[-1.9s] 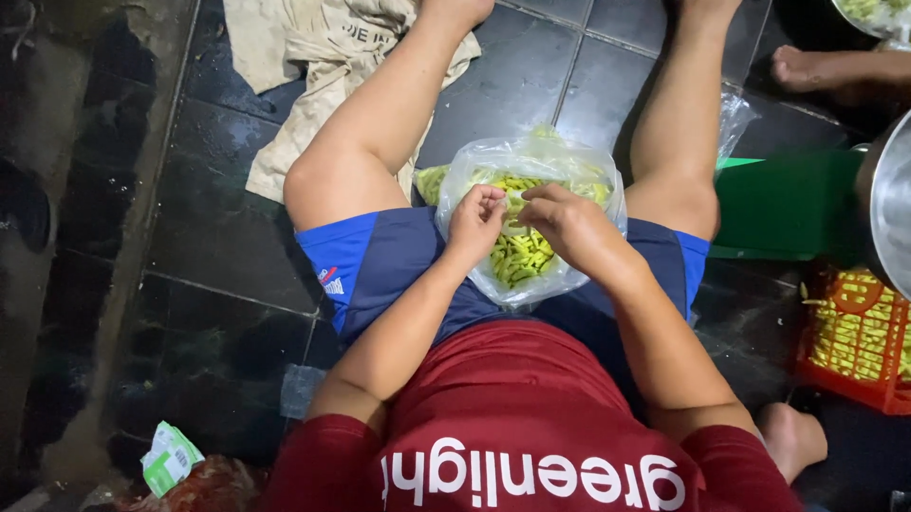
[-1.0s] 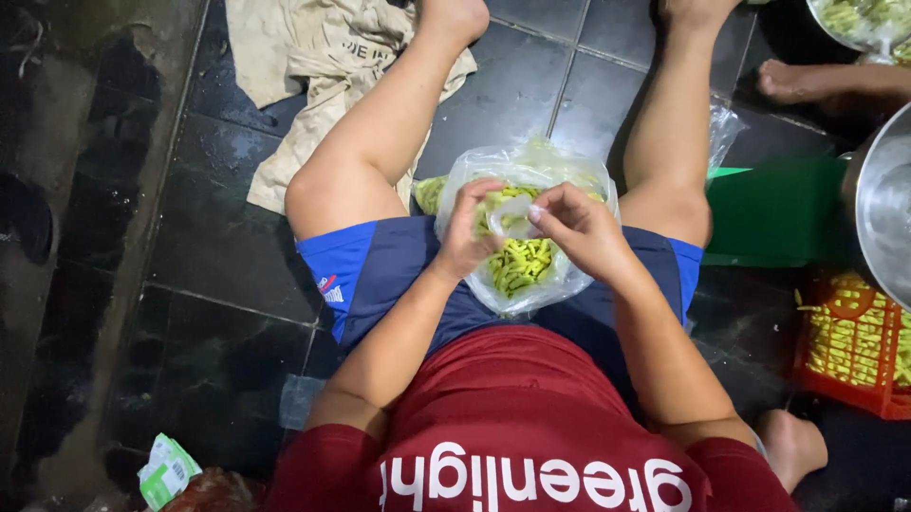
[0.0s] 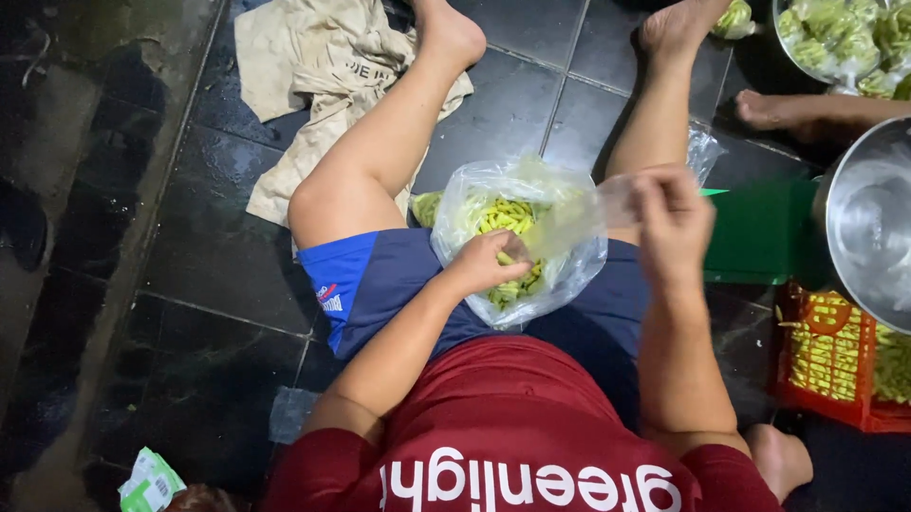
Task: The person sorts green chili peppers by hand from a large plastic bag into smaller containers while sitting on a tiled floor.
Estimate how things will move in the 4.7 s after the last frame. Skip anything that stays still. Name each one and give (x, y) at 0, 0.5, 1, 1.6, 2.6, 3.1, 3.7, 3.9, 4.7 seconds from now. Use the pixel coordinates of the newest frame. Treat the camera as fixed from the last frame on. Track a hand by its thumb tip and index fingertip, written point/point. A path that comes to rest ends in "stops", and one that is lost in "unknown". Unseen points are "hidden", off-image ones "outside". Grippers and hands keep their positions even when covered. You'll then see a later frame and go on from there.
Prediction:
small clear plastic bag of chilies: (548, 232) (545, 229) (517, 272) (531, 299) (524, 274) (522, 275) (510, 285) (517, 292) (650, 183)
left hand: (528, 269)/(522, 255) (536, 275)/(519, 238) (492, 231)/(508, 231) (514, 327)/(535, 279) (518, 282)/(521, 230) (526, 277)/(534, 244) (518, 272)/(519, 237) (519, 286)/(527, 248) (472, 223)/(470, 199)
right hand: (639, 178)/(637, 180) (525, 232)/(516, 234) (496, 258)/(492, 259) (524, 272)/(512, 271) (525, 285)/(542, 222) (525, 270)/(537, 269) (525, 275)/(533, 262) (537, 296)/(533, 277) (656, 217)/(667, 212)

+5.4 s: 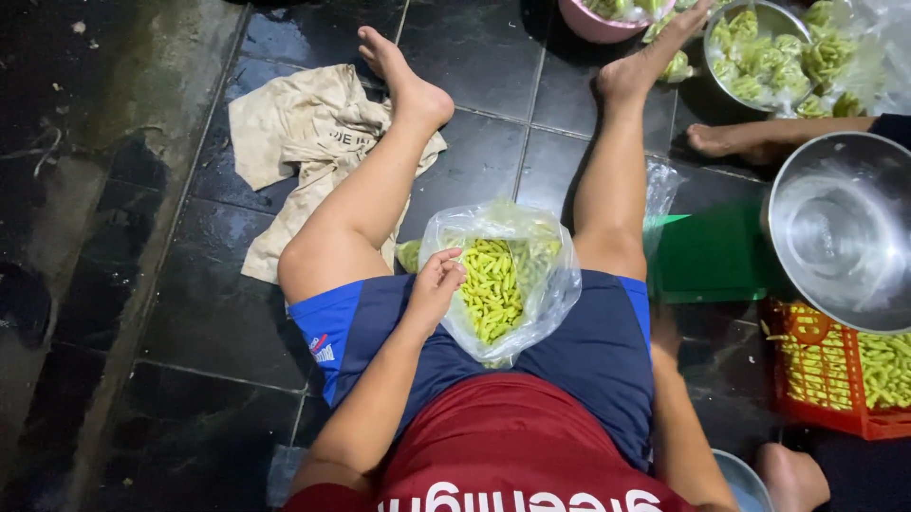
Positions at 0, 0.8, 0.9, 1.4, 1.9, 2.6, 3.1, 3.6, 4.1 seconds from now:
small clear plastic bag for chilies: (660, 195) (662, 234) (661, 250) (584, 238) (542, 204) (504, 232) (492, 259) (532, 258) (509, 287)
left hand: (461, 271)/(460, 251) (468, 277)/(469, 260) (470, 278)/(470, 261) (546, 351)/(546, 319) (541, 304)/(531, 286) (505, 307)/(507, 297) (515, 306)/(506, 306) (519, 312)/(512, 304) (484, 291)/(486, 281)
right hand: (647, 323)/(649, 305) (709, 20)/(723, 12) (726, 36)/(733, 27) (614, 257)/(610, 261) (556, 263)/(562, 252) (518, 296)/(517, 285) (534, 290)/(530, 286) (530, 288)/(536, 269) (507, 312)/(507, 294)

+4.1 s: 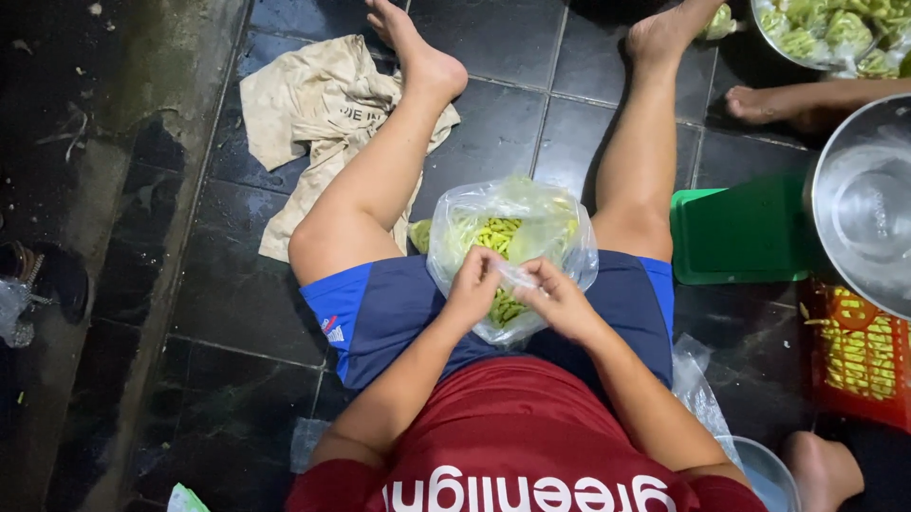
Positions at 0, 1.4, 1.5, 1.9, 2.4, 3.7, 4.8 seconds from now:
small clear plastic bag for chilies: (515, 273) (522, 291) (513, 289) (477, 256) (485, 261) (492, 260) (490, 270)
left hand: (496, 272)/(497, 261) (531, 333)/(530, 249) (533, 304)/(523, 251) (507, 267)/(455, 218) (513, 276)/(467, 223) (516, 279)/(486, 220) (519, 276)/(487, 220)
right hand: (518, 294)/(519, 275) (526, 296)/(527, 271) (515, 295)/(516, 271) (503, 266)/(500, 244) (489, 286)/(493, 248) (523, 266)/(502, 247) (482, 303)/(477, 233)

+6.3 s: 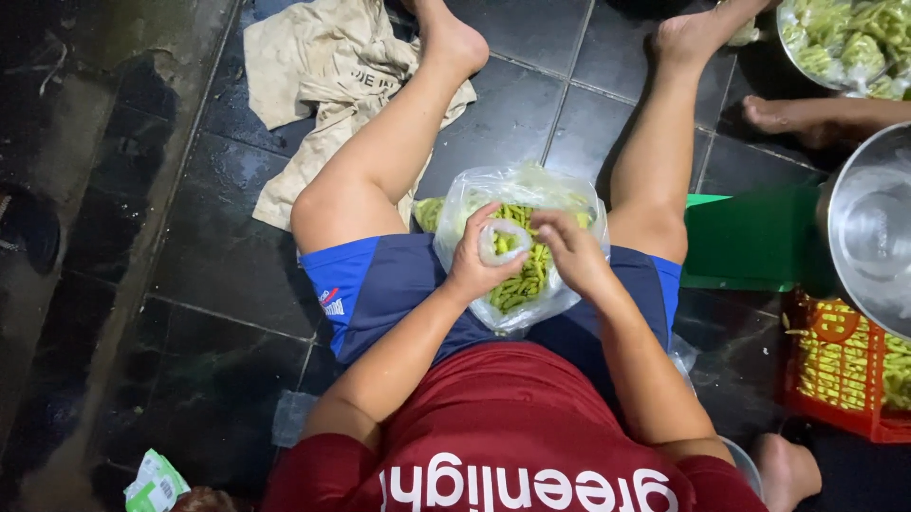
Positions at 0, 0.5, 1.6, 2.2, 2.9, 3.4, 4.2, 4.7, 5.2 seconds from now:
small clear plastic bag for chilies: (501, 243) (504, 253) (514, 248) (495, 251) (498, 230) (511, 234) (513, 237) (518, 244) (528, 241)
left hand: (526, 260)/(496, 204) (526, 265)/(511, 218) (527, 271)/(516, 222) (511, 258)/(488, 209) (516, 246)/(496, 217) (526, 254)/(512, 227) stops
right hand: (542, 230)/(530, 219) (521, 245)/(519, 228) (527, 273)/(547, 278) (514, 271)/(506, 259) (513, 270)/(517, 245) (554, 262)/(553, 235) (539, 250)/(528, 240) (557, 230)/(543, 223) (537, 273)/(549, 187)

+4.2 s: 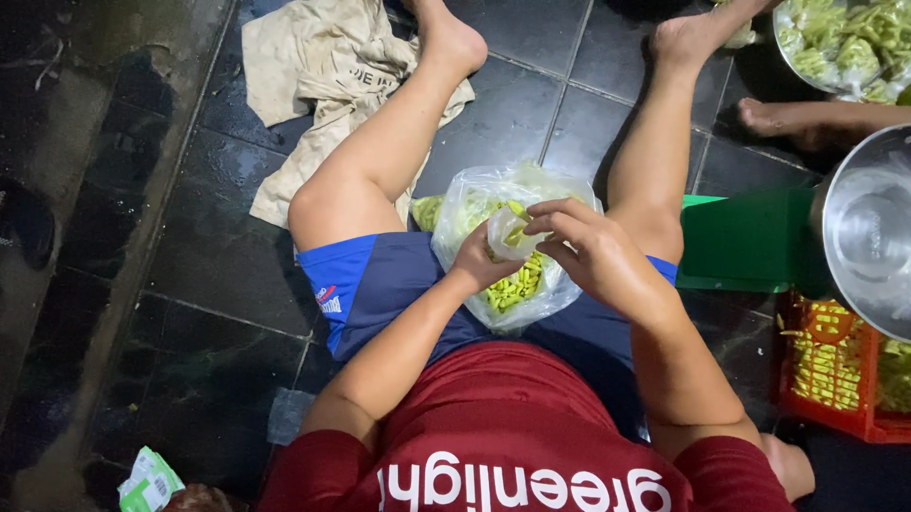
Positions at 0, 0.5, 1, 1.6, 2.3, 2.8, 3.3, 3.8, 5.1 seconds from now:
small clear plastic bag for chilies: (512, 235) (517, 240) (527, 239) (521, 251) (549, 232) (547, 241) (536, 265) (534, 309) (520, 285)
left hand: (521, 260)/(508, 229) (527, 267)/(511, 234) (529, 269)/(514, 230) (528, 272)/(515, 259) (521, 275)/(513, 258) (523, 288)/(512, 263) (527, 289)/(514, 250) (496, 251)/(527, 280) (526, 295)/(525, 268)
right hand: (538, 246)/(527, 236) (556, 226)/(542, 219) (536, 269)/(548, 183) (552, 267)/(544, 233) (687, 193)/(695, 187) (624, 208)/(615, 202) (511, 281)/(532, 229) (501, 259)/(508, 261) (525, 273)/(526, 270)

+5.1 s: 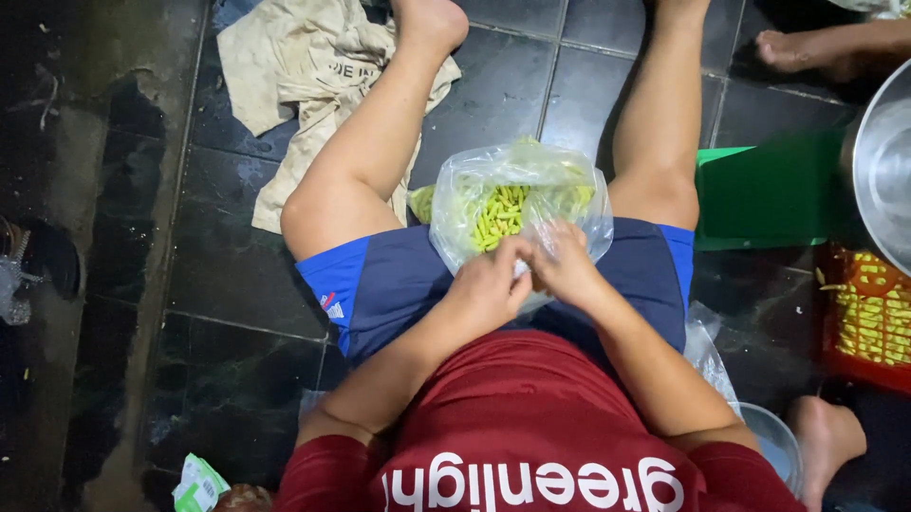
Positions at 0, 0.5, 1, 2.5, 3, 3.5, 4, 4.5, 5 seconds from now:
small clear plastic bag for chilies: (530, 263) (512, 276) (516, 267) (532, 273) (732, 234) outside outside outside hidden
empty clear plastic bag: hidden hidden hidden hidden hidden (696, 348) (693, 414) (667, 239) (656, 197)
left hand: (528, 277)/(525, 250) (510, 247)/(486, 199) (515, 276)/(519, 218) (486, 239)/(463, 192) (476, 234)/(472, 211) (474, 237)/(474, 215) (477, 237)/(475, 219) (513, 265)/(517, 239) (562, 270)/(579, 253)
right hand: (529, 253)/(531, 249) (528, 262)/(513, 263) (518, 270)/(522, 207) (543, 269)/(533, 254) (721, 147)/(764, 107) (685, 339)/(716, 333) (677, 338)/(693, 331) (633, 234)/(683, 184) (668, 202)/(703, 168)

